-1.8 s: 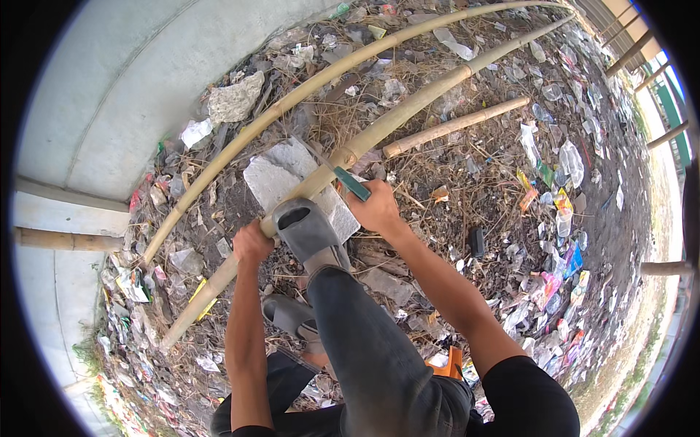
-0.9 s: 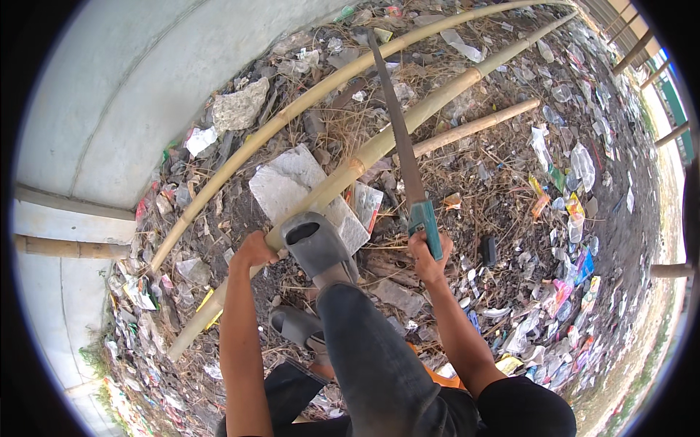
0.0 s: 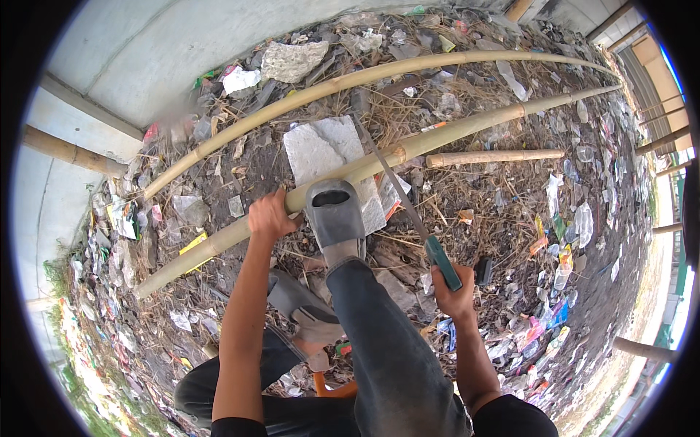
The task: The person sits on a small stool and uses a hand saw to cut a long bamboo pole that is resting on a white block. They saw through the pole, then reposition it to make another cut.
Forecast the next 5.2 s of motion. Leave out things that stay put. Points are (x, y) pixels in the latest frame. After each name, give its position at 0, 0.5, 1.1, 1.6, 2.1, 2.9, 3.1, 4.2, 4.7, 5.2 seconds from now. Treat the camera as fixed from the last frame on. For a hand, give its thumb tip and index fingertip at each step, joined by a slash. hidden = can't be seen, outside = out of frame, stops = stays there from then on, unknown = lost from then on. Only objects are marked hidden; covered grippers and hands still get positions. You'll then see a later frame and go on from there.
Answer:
hand saw with green handle: (406, 202) (396, 186) (410, 219) (421, 240) (382, 155) (414, 218) (403, 190) (418, 227) (410, 223) (399, 198)
left hand: (295, 215)/(282, 202) (291, 214)/(283, 202) (287, 214)/(281, 201) (288, 212)/(280, 199) (285, 212)/(279, 200) (284, 213)/(278, 201) (287, 211)/(281, 199) (286, 214)/(278, 201) (284, 212)/(278, 199) (282, 208)/(277, 196)
right hand: (434, 268)/(438, 282) (424, 243)/(431, 256) (438, 288)/(440, 302) (442, 307)/(444, 318) (399, 200)/(406, 213) (445, 286)/(446, 299) (430, 242)/(434, 254) (447, 293)/(446, 305) (433, 286)/(435, 297) (421, 254)/(424, 268)

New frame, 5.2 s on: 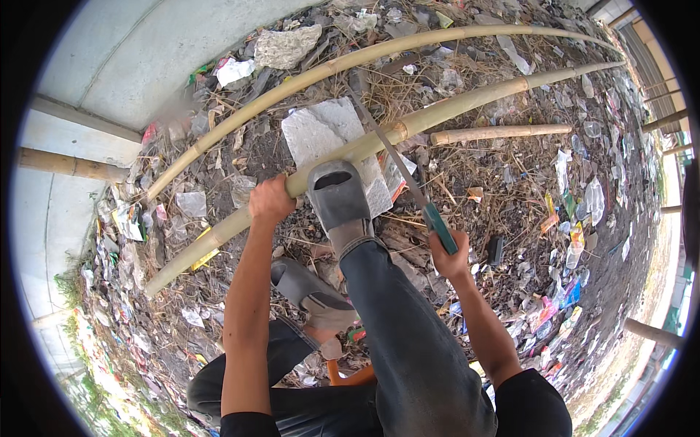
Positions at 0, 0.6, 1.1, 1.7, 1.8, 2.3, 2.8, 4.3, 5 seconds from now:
hand saw with green handle: (408, 177) (408, 181) (382, 132) (367, 111) (376, 108) (438, 190) (427, 214) (425, 199) (391, 132)
long greenish bamboo pole: (398, 130) (394, 130) (399, 131) (394, 130) (400, 131) (390, 133) (383, 136) (403, 131) (403, 129)
left hand: (288, 194)/(282, 182) (286, 194)/(279, 183) (292, 193)/(284, 180) (287, 196)/(280, 183) (292, 195)/(285, 181) (289, 193)/(281, 185) (284, 203)/(274, 189) (300, 201)/(288, 183) (295, 197)/(285, 184)
right hand: (432, 234)/(437, 248) (439, 241)/(441, 254) (399, 175)/(404, 185) (390, 160)/(390, 164) (396, 169)/(396, 173) (428, 254)/(432, 257) (429, 283)/(438, 286) (449, 265)/(454, 276) (415, 183)/(418, 190)

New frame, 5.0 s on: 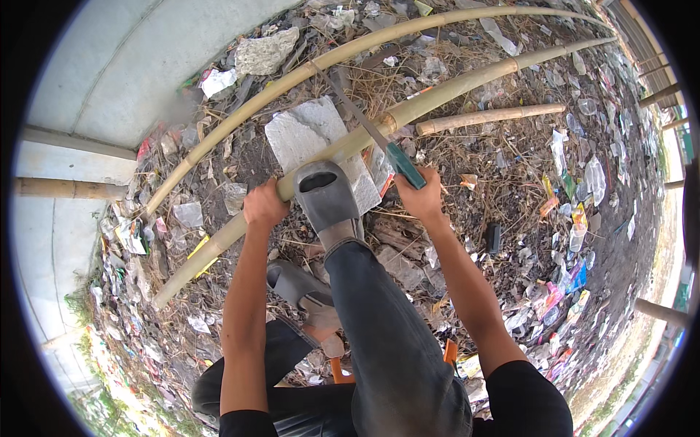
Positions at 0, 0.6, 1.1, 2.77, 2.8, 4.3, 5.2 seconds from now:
hand saw with green handle: (371, 129) (417, 136) (413, 185) (400, 161) (402, 164) (422, 215) (371, 126)
right hand: (400, 178)/(404, 185) (403, 216)/(407, 224) (418, 247)/(424, 261) (439, 219)/(447, 234) (439, 221)/(448, 237) (453, 280)/(456, 293) (394, 166)/(403, 177)

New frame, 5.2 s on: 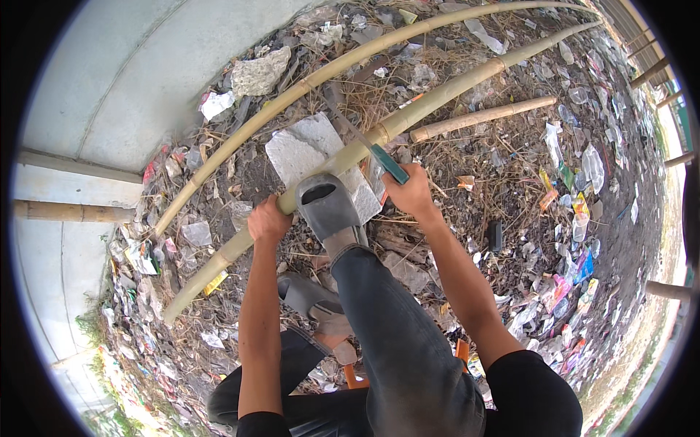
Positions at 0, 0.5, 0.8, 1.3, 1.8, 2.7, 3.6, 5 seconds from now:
hand saw with green handle: (362, 139) (365, 139) (413, 208) (383, 169) (367, 146) (397, 174) (361, 142) (392, 199)
long greenish bamboo pole: (380, 133) (384, 133) (378, 136) (376, 136) (378, 135) (379, 134) (372, 136) (359, 144)
left hand: (290, 218)/(278, 208) (290, 209)/(280, 201) (285, 214)/(275, 207) (283, 214)/(274, 205) (284, 212)/(276, 205) (282, 211)/(275, 203) (280, 212)/(271, 205) (274, 221)/(263, 210)
right hand: (387, 175)/(397, 184) (387, 174)/(395, 182) (444, 265)/(447, 278) (419, 220)/(424, 232) (394, 188)/(402, 198) (433, 228)/(437, 240) (387, 181)/(392, 188) (414, 248)/(418, 254)

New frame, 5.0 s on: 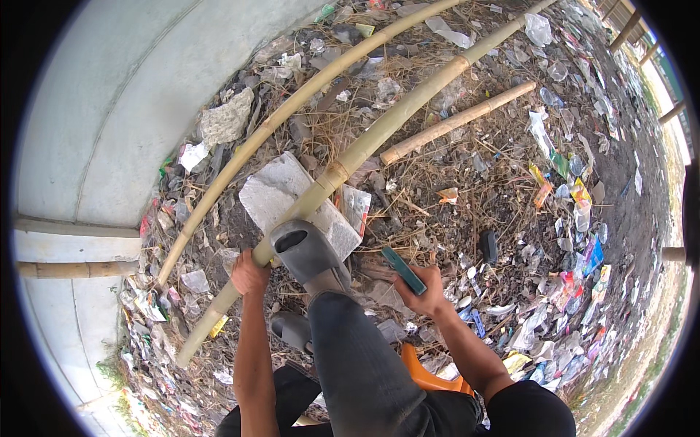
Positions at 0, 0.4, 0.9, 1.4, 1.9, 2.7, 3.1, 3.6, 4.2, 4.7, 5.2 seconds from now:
hand saw with green handle: (366, 231) (380, 218) (382, 224) (328, 172) (330, 157) (384, 206) (377, 213) (377, 212) (373, 218) (336, 182) (364, 202)
long greenish bamboo pole: (336, 173) (351, 164) (350, 163) (355, 160) (354, 157) (344, 163) (340, 167) (345, 165) (351, 164) stops
left hand: (264, 261)/(251, 251) (274, 252)/(262, 244) (279, 259)/(264, 245) (270, 257)/(263, 249) (270, 255)/(262, 245) (269, 257)/(257, 246) (268, 257)/(256, 240) (267, 261)/(262, 245) (269, 258)/(264, 250) stops
right hand: (395, 278)/(401, 283) (413, 268)/(420, 276) (420, 280)/(430, 290) (359, 206)/(369, 211) (376, 209)/(378, 219) (388, 259)/(392, 266) (398, 257)/(403, 264) (404, 264)/(408, 270) (416, 270)/(425, 276) (371, 224)/(384, 228) (407, 250)/(416, 257)

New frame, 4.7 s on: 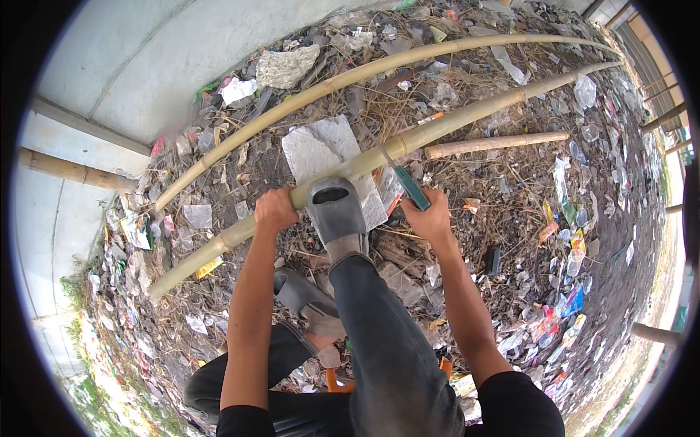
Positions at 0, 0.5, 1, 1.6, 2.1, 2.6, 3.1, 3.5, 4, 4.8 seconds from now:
hand saw with green handle: (388, 158) (406, 185) (429, 231) (423, 228) (424, 224) (410, 200) (397, 184) (390, 158) (384, 152) (437, 156)
right hand: (410, 206)/(419, 213) (433, 240)/(438, 248) (453, 291)/(454, 298) (452, 296)/(456, 305) (451, 296)/(453, 305) (438, 265)/(442, 274) (419, 240)/(427, 248) (413, 203)/(420, 209) (405, 210)/(407, 218) (424, 224)/(426, 233)

